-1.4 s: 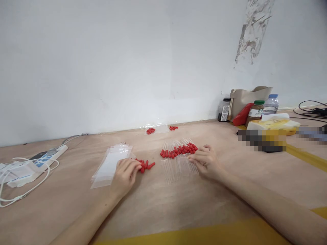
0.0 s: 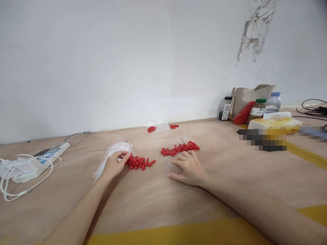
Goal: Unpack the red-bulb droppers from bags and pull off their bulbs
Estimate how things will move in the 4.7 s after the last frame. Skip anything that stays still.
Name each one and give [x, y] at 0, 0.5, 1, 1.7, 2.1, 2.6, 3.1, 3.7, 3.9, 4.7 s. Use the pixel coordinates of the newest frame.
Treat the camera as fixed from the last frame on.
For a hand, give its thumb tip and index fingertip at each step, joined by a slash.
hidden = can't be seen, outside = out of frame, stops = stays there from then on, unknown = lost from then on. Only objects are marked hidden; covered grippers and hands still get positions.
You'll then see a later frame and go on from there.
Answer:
red rubber bulb: hidden [163, 151] [168, 146] [163, 168] [165, 173] [167, 176] [130, 145] [131, 154] [131, 156] hidden
clear glass dropper tube: hidden [166, 143] [172, 140] [175, 168] [175, 173] [176, 174] [178, 154] [171, 167] [170, 167] hidden
left hand: [130, 154]/[129, 155] [162, 151]/[160, 152] [175, 143]/[171, 149] [161, 169]/[159, 169] [166, 173]/[166, 173] [163, 175]/[166, 177] [129, 147]/[131, 142] [136, 153]/[134, 154] [136, 153]/[134, 155] [163, 147]/[160, 149]
right hand: [170, 176]/[172, 164] [197, 146]/[198, 150] [198, 146]/[198, 149] [177, 171]/[173, 166] [178, 172]/[175, 173] [182, 173]/[179, 175] [180, 156]/[177, 156] [170, 176]/[171, 166] [169, 179]/[172, 167] [191, 151]/[192, 155]

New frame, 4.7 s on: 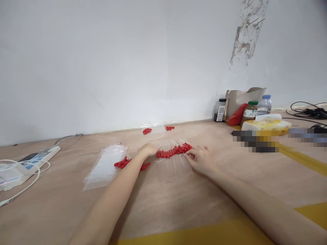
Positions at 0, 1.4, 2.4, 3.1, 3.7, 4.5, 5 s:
red rubber bulb: [157, 154] [145, 169] hidden hidden hidden hidden hidden
clear glass dropper tube: [160, 146] [179, 156] [173, 169] hidden hidden hidden hidden
red rubber bulb: hidden hidden hidden hidden [158, 153] [155, 176] [159, 183]
clear glass dropper tube: hidden hidden hidden hidden [161, 145] [166, 177] [168, 182]
left hand: [159, 149]/[155, 152] [142, 170]/[147, 166] unknown
right hand: [186, 154]/[187, 158] [183, 158]/[179, 156] [171, 175]/[173, 163] [184, 154]/[187, 159] [186, 155]/[187, 159] [168, 177]/[164, 174] [171, 182]/[171, 183]

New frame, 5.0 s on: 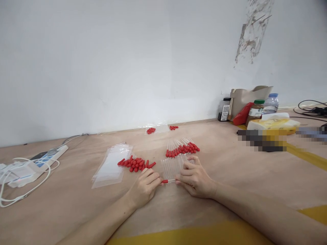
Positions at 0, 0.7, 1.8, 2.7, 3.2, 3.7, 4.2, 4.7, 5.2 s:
red rubber bulb: [165, 182] [124, 154] hidden hidden hidden hidden hidden hidden hidden
clear glass dropper tube: [174, 180] [186, 157] hidden hidden hidden hidden hidden hidden hidden
red rubber bulb: hidden hidden [167, 154] [162, 172] [164, 179] [148, 173] [123, 152] [124, 158] hidden
clear glass dropper tube: hidden hidden [169, 146] [173, 172] [174, 178] [188, 166] [179, 158] [173, 169] hidden
left hand: [162, 183]/[164, 184] [123, 157]/[121, 152] [169, 150]/[164, 155] [162, 174]/[164, 171] [162, 180]/[163, 181] [148, 175]/[154, 172] [123, 154]/[121, 150] [128, 158]/[127, 158] [161, 177]/[164, 169]
right hand: [178, 181]/[177, 181] [188, 158]/[184, 157] [192, 154]/[193, 159] [177, 174]/[173, 167] [178, 178]/[176, 178] [187, 166]/[184, 168] [179, 160]/[176, 160] [172, 179]/[175, 168] [185, 161]/[185, 158]

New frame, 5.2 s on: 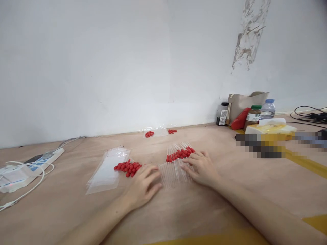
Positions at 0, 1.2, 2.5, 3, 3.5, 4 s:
red rubber bulb: [168, 159] [162, 178] [125, 156] [125, 163] hidden hidden
clear glass dropper tube: [169, 150] [173, 179] [174, 166] [169, 175] hidden hidden
left hand: [159, 183]/[162, 174] [158, 180]/[161, 180] [125, 159]/[124, 154] [131, 162]/[131, 162] [170, 190]/[169, 166] [167, 168]/[167, 158]
right hand: [183, 166]/[183, 163] [174, 182]/[171, 172] [175, 167]/[173, 170] [167, 187]/[170, 176] [183, 161]/[185, 164] [190, 159]/[196, 166]

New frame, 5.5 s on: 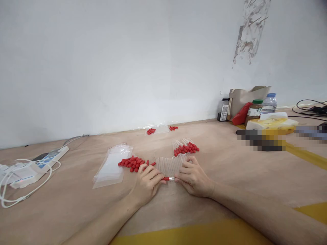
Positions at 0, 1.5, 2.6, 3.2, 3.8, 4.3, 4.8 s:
red rubber bulb: [166, 179] [128, 154] hidden hidden hidden hidden hidden
clear glass dropper tube: [174, 178] [175, 167] hidden hidden hidden hidden hidden
red rubber bulb: hidden hidden [176, 151] [163, 171] [165, 179] [141, 168] [124, 152]
clear glass dropper tube: hidden hidden [176, 143] [175, 170] [174, 178] [193, 158] [181, 154]
left hand: [166, 179]/[165, 179] [128, 156]/[126, 156] [180, 154]/[172, 154] [159, 174]/[159, 174] [165, 179]/[166, 179] [142, 168]/[147, 167] [123, 154]/[120, 149]
right hand: [177, 178]/[178, 180] [173, 173]/[176, 166] [193, 153]/[200, 161] [179, 176]/[175, 161] [177, 177]/[179, 179] [192, 157]/[191, 162] [184, 155]/[180, 155]

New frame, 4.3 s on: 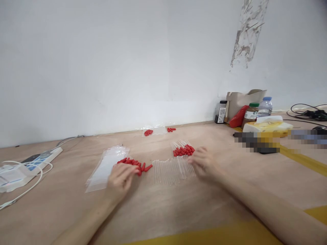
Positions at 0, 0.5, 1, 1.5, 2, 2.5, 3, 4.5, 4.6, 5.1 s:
red rubber bulb: [137, 171] [119, 154] [122, 160] hidden hidden hidden hidden hidden hidden hidden
clear glass dropper tube: [190, 161] [179, 157] [173, 171] hidden hidden hidden hidden hidden hidden hidden
red rubber bulb: hidden hidden hidden [176, 154] [180, 147] [161, 150] [163, 174] [122, 154] [129, 157] hidden
clear glass dropper tube: hidden hidden hidden [174, 146] [181, 141] [166, 139] [172, 171] [175, 163] [175, 166] [173, 173]
left hand: [138, 171]/[143, 170] [119, 156]/[116, 151] [127, 157]/[126, 159] [145, 159]/[143, 161] [189, 154]/[185, 147] [160, 154]/[162, 151] [157, 181]/[162, 180] [121, 157]/[119, 152] [129, 159]/[127, 155] [145, 167]/[142, 165]
right hand: [189, 160]/[188, 165] [181, 158]/[177, 158] [171, 171]/[174, 166] [188, 154]/[193, 162] [196, 148]/[199, 156] [192, 152]/[189, 152] [175, 177]/[170, 166] [176, 163]/[173, 164] [173, 166]/[172, 166] [172, 171]/[174, 166]

